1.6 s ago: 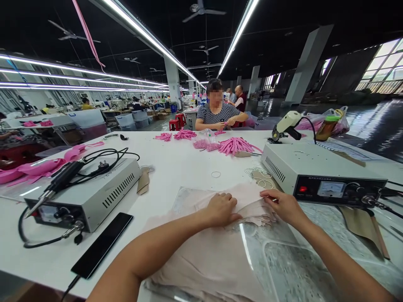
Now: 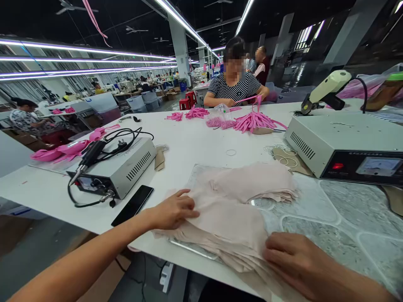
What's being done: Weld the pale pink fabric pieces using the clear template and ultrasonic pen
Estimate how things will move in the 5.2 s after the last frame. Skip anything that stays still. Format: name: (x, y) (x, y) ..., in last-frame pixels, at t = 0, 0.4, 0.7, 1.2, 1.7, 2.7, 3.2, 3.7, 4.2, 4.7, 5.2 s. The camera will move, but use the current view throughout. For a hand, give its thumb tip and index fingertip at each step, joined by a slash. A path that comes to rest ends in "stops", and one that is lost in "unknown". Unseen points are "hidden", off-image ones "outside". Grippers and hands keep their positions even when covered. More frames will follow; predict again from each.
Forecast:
pale pink fabric piece: (228, 222) (255, 179) (263, 178) (290, 184) (347, 260) (328, 246) (325, 247) (324, 259) (340, 263) (344, 267) (348, 269)
left hand: (185, 214)/(200, 217) (233, 175)/(233, 171) (250, 175)/(247, 170) (264, 189)/(262, 192) (319, 258)/(312, 252) (300, 220)/(293, 222) (308, 220)/(307, 222) (349, 243)/(347, 244) (357, 245)/(358, 250) (356, 244)/(357, 250) (352, 242)/(352, 245)

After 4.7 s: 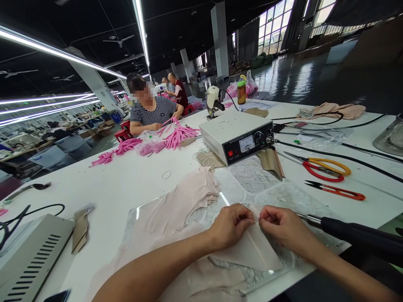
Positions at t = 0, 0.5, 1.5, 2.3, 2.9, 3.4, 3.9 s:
pale pink fabric piece: (252, 249) (254, 249) (261, 254) (260, 257) (261, 250) (258, 255) (258, 246)
left hand: (251, 222)/(253, 227) (248, 223)/(248, 226) (257, 223)/(261, 227) (252, 229)/(256, 233) (248, 248)/(255, 237) (246, 255)/(255, 243) (251, 249)/(259, 239)
right hand: (260, 222)/(264, 226) (267, 221)/(269, 226) (263, 223)/(268, 229) (269, 226)/(273, 231) (274, 216)/(259, 210) (267, 214)/(252, 211) (277, 215)/(254, 204)

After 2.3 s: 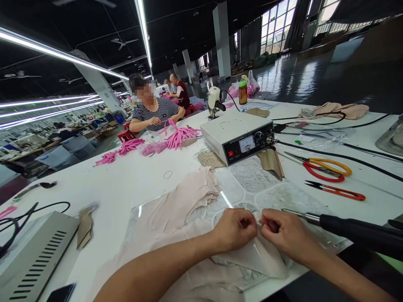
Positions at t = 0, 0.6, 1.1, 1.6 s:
pale pink fabric piece: (258, 255) (259, 248) (256, 253) (257, 245)
left hand: (251, 227)/(254, 232) (246, 246)/(254, 235) (244, 253)/(253, 241) (249, 246)/(258, 238)
right hand: (268, 225)/(271, 230) (272, 215)/(259, 209) (266, 213)/(251, 210) (276, 214)/(253, 203)

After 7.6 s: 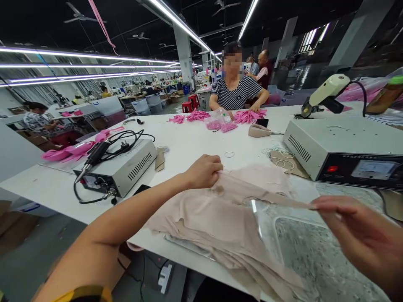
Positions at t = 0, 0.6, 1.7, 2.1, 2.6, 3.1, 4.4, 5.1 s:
pale pink fabric piece: (255, 190) (255, 182) (241, 182) (245, 181) hidden hidden hidden hidden
pale pink fabric piece: hidden hidden hidden (219, 219) (254, 182) (256, 178) (292, 238) (306, 247)
left hand: (214, 176)/(217, 180) (235, 187)/(234, 181) (215, 171)/(223, 171) (183, 217)/(191, 221) (242, 173)/(240, 172) (242, 165)/(243, 167) (289, 211)/(271, 209) (273, 212)/(264, 213)
right hand: (311, 226)/(300, 216) (278, 178)/(274, 172) (266, 177)/(267, 180) (268, 238)/(261, 238) (265, 165)/(262, 165) (271, 164)/(262, 157) (343, 263)/(347, 269) (367, 241)/(355, 231)

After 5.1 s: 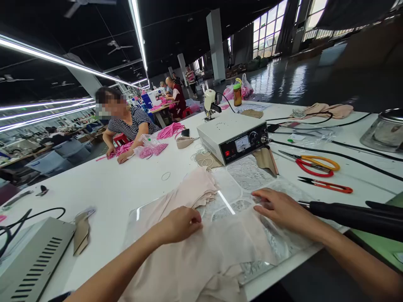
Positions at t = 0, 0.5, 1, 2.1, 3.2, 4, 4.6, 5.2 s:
pale pink fabric piece: (232, 237) (247, 243) (249, 245) (250, 247) (249, 247) (252, 250) (252, 250) (257, 250)
left hand: (202, 224)/(199, 229) (250, 240)/(259, 227) (257, 224)/(257, 221) (255, 221)/(262, 225) (251, 220)/(254, 223) (262, 217)/(262, 217) (256, 216)/(259, 220) (260, 234)/(265, 226)
right hand: (254, 204)/(251, 197) (281, 224)/(264, 211) (277, 222)/(269, 222) (261, 222)/(262, 224) (266, 225)/(269, 225) (260, 215)/(264, 217) (261, 220)/(266, 220) (276, 218)/(268, 207)

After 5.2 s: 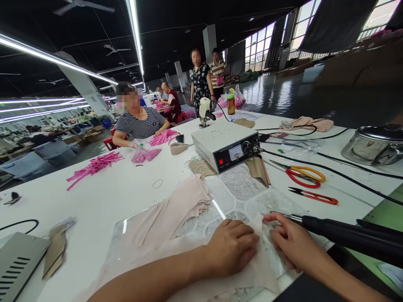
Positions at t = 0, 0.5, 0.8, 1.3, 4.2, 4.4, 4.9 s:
black ultrasonic welding pen: (343, 233) (343, 233) (343, 233) (343, 233) hidden (333, 231) (331, 233)
left hand: (255, 250)/(259, 241) (255, 262)/(258, 243) (253, 260)/(260, 243) (250, 261)/(257, 239) (252, 265)/(257, 245) stops
right hand: (270, 232)/(262, 220) (268, 221)/(257, 216) (268, 227)/(256, 221) (270, 225)/(259, 215) unknown

